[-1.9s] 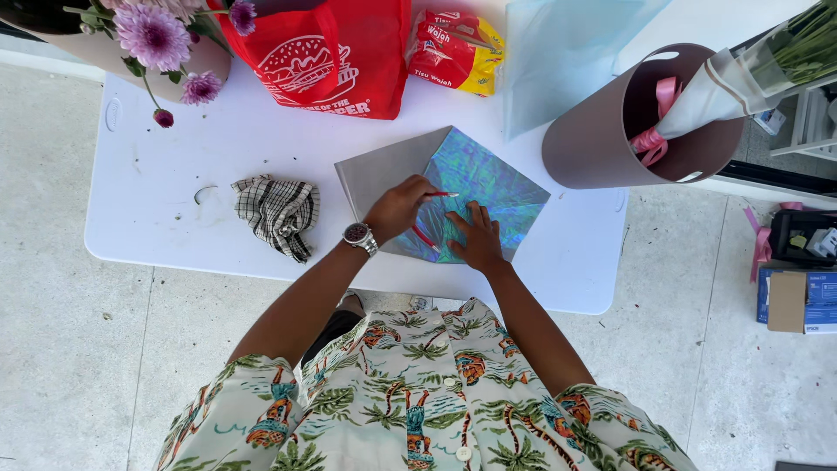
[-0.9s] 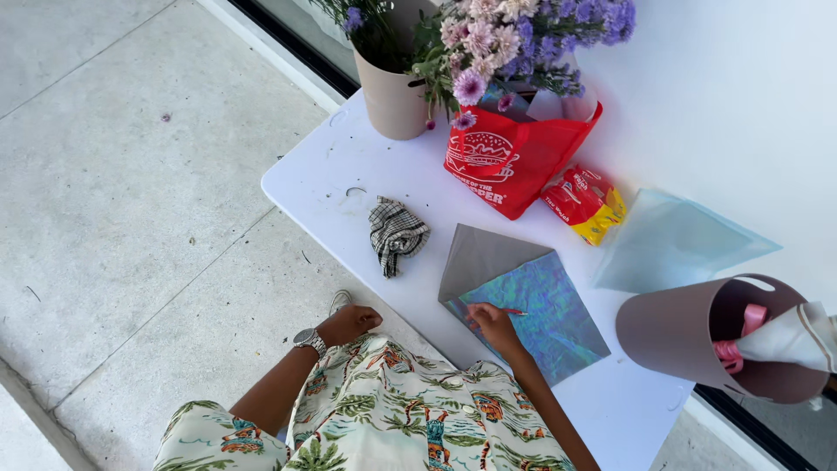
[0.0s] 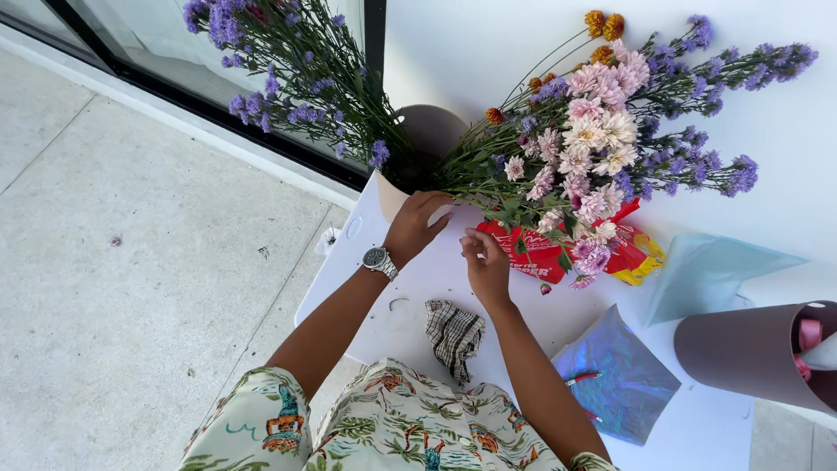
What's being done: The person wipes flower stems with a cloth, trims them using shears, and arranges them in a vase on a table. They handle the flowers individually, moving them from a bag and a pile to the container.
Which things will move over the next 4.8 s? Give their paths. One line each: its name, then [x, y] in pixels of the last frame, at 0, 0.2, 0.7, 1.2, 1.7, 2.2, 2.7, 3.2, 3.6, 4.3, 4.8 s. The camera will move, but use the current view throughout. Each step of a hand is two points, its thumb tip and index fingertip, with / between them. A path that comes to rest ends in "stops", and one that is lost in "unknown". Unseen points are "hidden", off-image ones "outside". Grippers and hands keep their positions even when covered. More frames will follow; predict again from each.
black and white checked cloth: [452, 336] [452, 336] [452, 336] [452, 336] [452, 336] [452, 336] [452, 336] [452, 336] [452, 336] [451, 338] [376, 299]
magenta chrysanthemum stem: [536, 241] [536, 241] [511, 189] [421, 117] [299, 160] [317, 440] outside outside [217, 465] [240, 466] outside
left hand: [451, 212]/[454, 200] [463, 198]/[465, 189] [441, 173]/[451, 168] [412, 138]/[419, 128] [367, 152]/[378, 137] [378, 277]/[366, 255] [330, 347]/[337, 333] [293, 338]/[302, 328] [288, 339]/[294, 331] [293, 361]/[299, 349] [281, 355]/[286, 347]
right hand: [464, 242]/[467, 232] [470, 212]/[473, 204] [458, 192]/[461, 192] [429, 162]/[427, 138] [401, 168]/[394, 158] [380, 271]/[372, 255] [433, 285]/[429, 273] [425, 241]/[422, 236] [416, 279]/[439, 240] [447, 323]/[446, 301] [398, 275]/[362, 260]

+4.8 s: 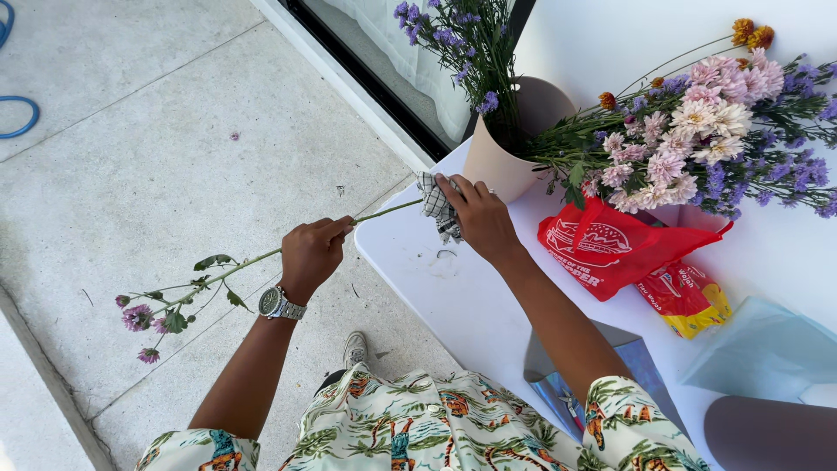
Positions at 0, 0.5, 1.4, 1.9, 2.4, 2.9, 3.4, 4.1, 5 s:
red-handled shears: [572, 411] [572, 411] [572, 411] [572, 411] [572, 411] [572, 411] [572, 411] [581, 413] [532, 321]
black and white checked cloth: [441, 205] [426, 206] [433, 225] [432, 208] [444, 207] [493, 232] stops
magenta chrysanthemum stem: [290, 247] [282, 230] [245, 223] [241, 216] [232, 215] [231, 225] [312, 251] [437, 296] [390, 325]
left hand: [347, 226]/[352, 223] [374, 213]/[379, 208] [386, 214]/[386, 212] [384, 204]/[383, 204] [387, 202]/[388, 202] [383, 220]/[384, 219] [435, 278]/[436, 276] [534, 356]/[533, 354] [477, 309]/[475, 310]
right hand: [460, 212]/[438, 180] [445, 210]/[432, 187] [445, 203]/[429, 191] [452, 204]/[428, 181] [463, 208]/[440, 182] [507, 232]/[497, 211] [503, 332]/[504, 325] [575, 438]/[587, 398] [523, 333]/[527, 325]

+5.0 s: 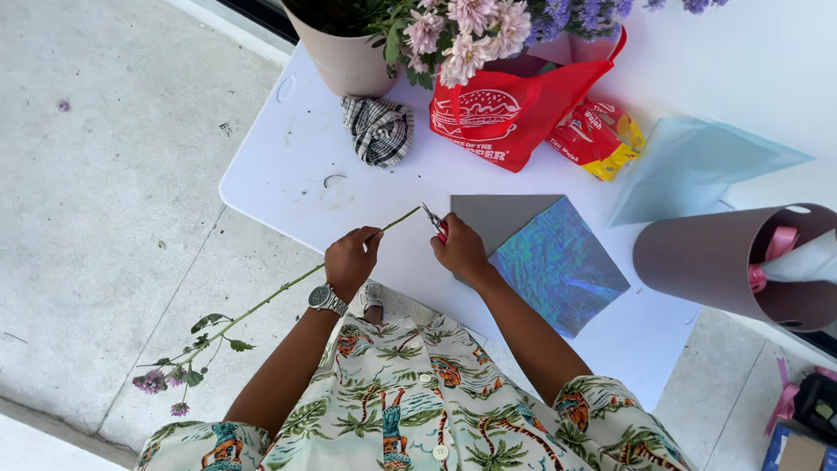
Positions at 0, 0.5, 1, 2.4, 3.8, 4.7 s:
red-handled shears: [438, 226] [432, 229] [439, 233] [416, 212] [429, 215] [430, 223]
magenta chrysanthemum stem: [285, 287] [301, 329] [310, 337] [294, 336] [249, 310] [449, 238]
left hand: [377, 234]/[377, 234] [380, 251]/[379, 250] [389, 258]/[388, 257] [368, 244]/[368, 244] [357, 248]/[359, 248] [526, 338]/[543, 330]
right hand: [438, 237]/[442, 227] [433, 240]/[434, 226] [439, 243]/[440, 230] [420, 227]/[424, 209] [417, 232]/[430, 204] [536, 327]/[533, 327]

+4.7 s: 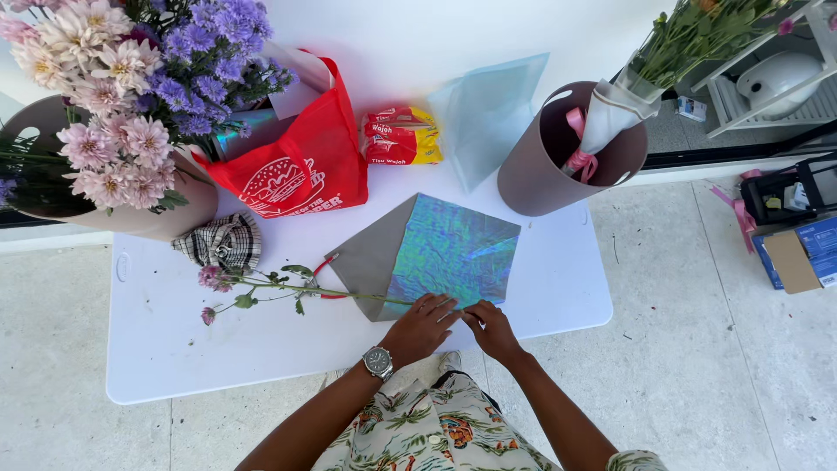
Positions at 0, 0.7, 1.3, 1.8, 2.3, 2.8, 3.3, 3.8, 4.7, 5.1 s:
magenta chrysanthemum stem: [333, 293] [450, 249] [447, 256] [437, 267] [445, 250] [448, 232] [460, 250] [464, 264] [471, 233] [458, 230]
iridescent blue and grey wrapping paper: [425, 256] [436, 268] [439, 280] [437, 282] [438, 280] [439, 278] [442, 279] [452, 277] [463, 259] [459, 252]
left hand: [452, 331]/[459, 314] [449, 332]/[451, 313] [447, 338]/[451, 326] [442, 329]/[440, 321] [429, 327]/[435, 305] [423, 332]/[427, 308] [428, 336]/[433, 310] [440, 332]/[444, 305] [437, 306]/[448, 275] [423, 294]/[439, 264]
right hand: [461, 314]/[460, 315] [511, 328]/[503, 329] [466, 360]/[463, 363] [442, 351]/[442, 345] [447, 358]/[444, 354] [444, 309]/[445, 299] [452, 311]/[454, 306] [457, 309]/[463, 294] [461, 277]/[462, 271] [447, 265]/[453, 255]

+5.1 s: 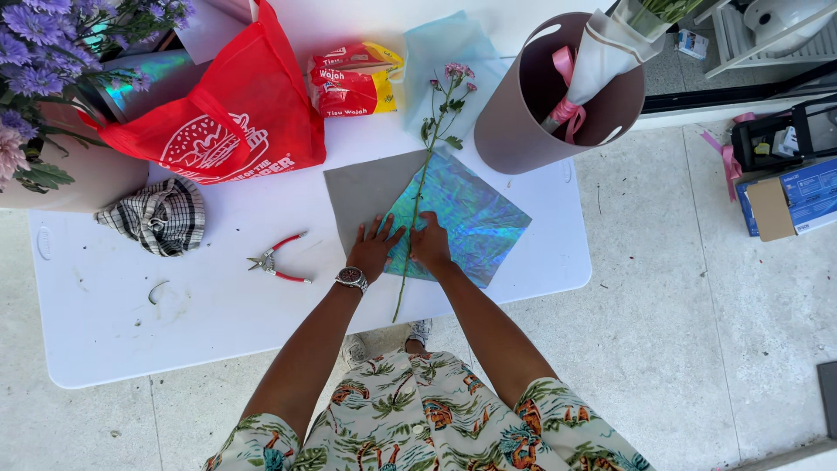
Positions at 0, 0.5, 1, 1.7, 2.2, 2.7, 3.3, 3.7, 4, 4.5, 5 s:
iridescent blue and grey wrapping paper: [425, 213] [421, 217] [384, 226] stops
left hand: [389, 258]/[405, 226] [384, 262]/[394, 240] [307, 365]/[321, 358] [264, 383]/[267, 371] [152, 369]/[161, 357] outside [20, 137]/[11, 116] outside outside outside outside
right hand: [412, 228]/[419, 216] [413, 225]/[418, 220] [445, 316]/[440, 318] [365, 333]/[370, 336] [240, 302]/[246, 297] [62, 238]/[68, 206] outside/[37, 165] outside outside outside outside

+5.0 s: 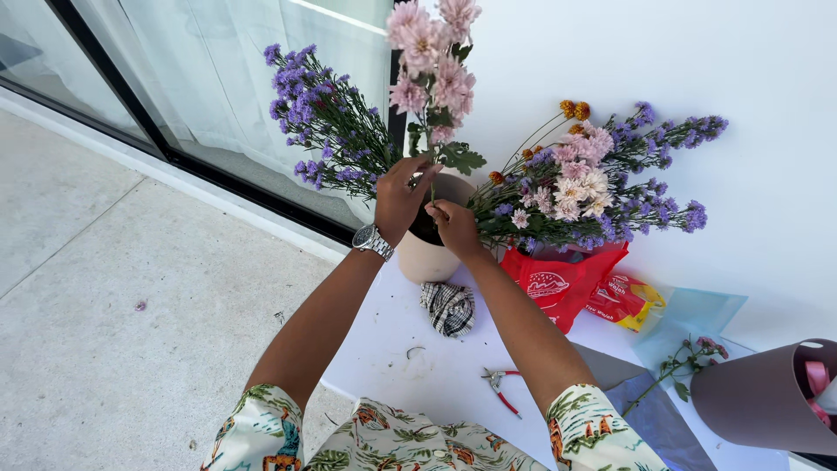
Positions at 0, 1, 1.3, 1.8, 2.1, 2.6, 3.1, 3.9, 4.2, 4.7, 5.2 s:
black and white checked cloth: [447, 307] [447, 307] [447, 307] [447, 307] [447, 307] [456, 297] [433, 309] [406, 284] [390, 328] [387, 320] [413, 319]
pale pink chrysanthemum stem: [430, 144] [257, 310] [261, 327] [270, 322] [273, 322] [292, 361] [286, 397] [274, 370] [292, 368] [307, 360] [301, 365]
left hand: [436, 166]/[432, 155] [353, 254]/[362, 247] [341, 267]/[349, 258] [343, 265]/[351, 255] [345, 269]/[354, 262] [379, 330]/[364, 320] [367, 342]/[373, 336] [363, 326]/[361, 328] [375, 324]/[374, 320] [371, 326]/[370, 331] [374, 328]/[370, 315]
right hand: [430, 204]/[429, 200] [424, 250]/[430, 218] [438, 265]/[438, 230] [456, 255]/[483, 210] [452, 263]/[455, 248] [422, 305]/[425, 299] [445, 302]/[457, 279] [452, 306]/[443, 291] [406, 327]/[390, 304] [401, 312]/[390, 303] [420, 305]/[407, 299]

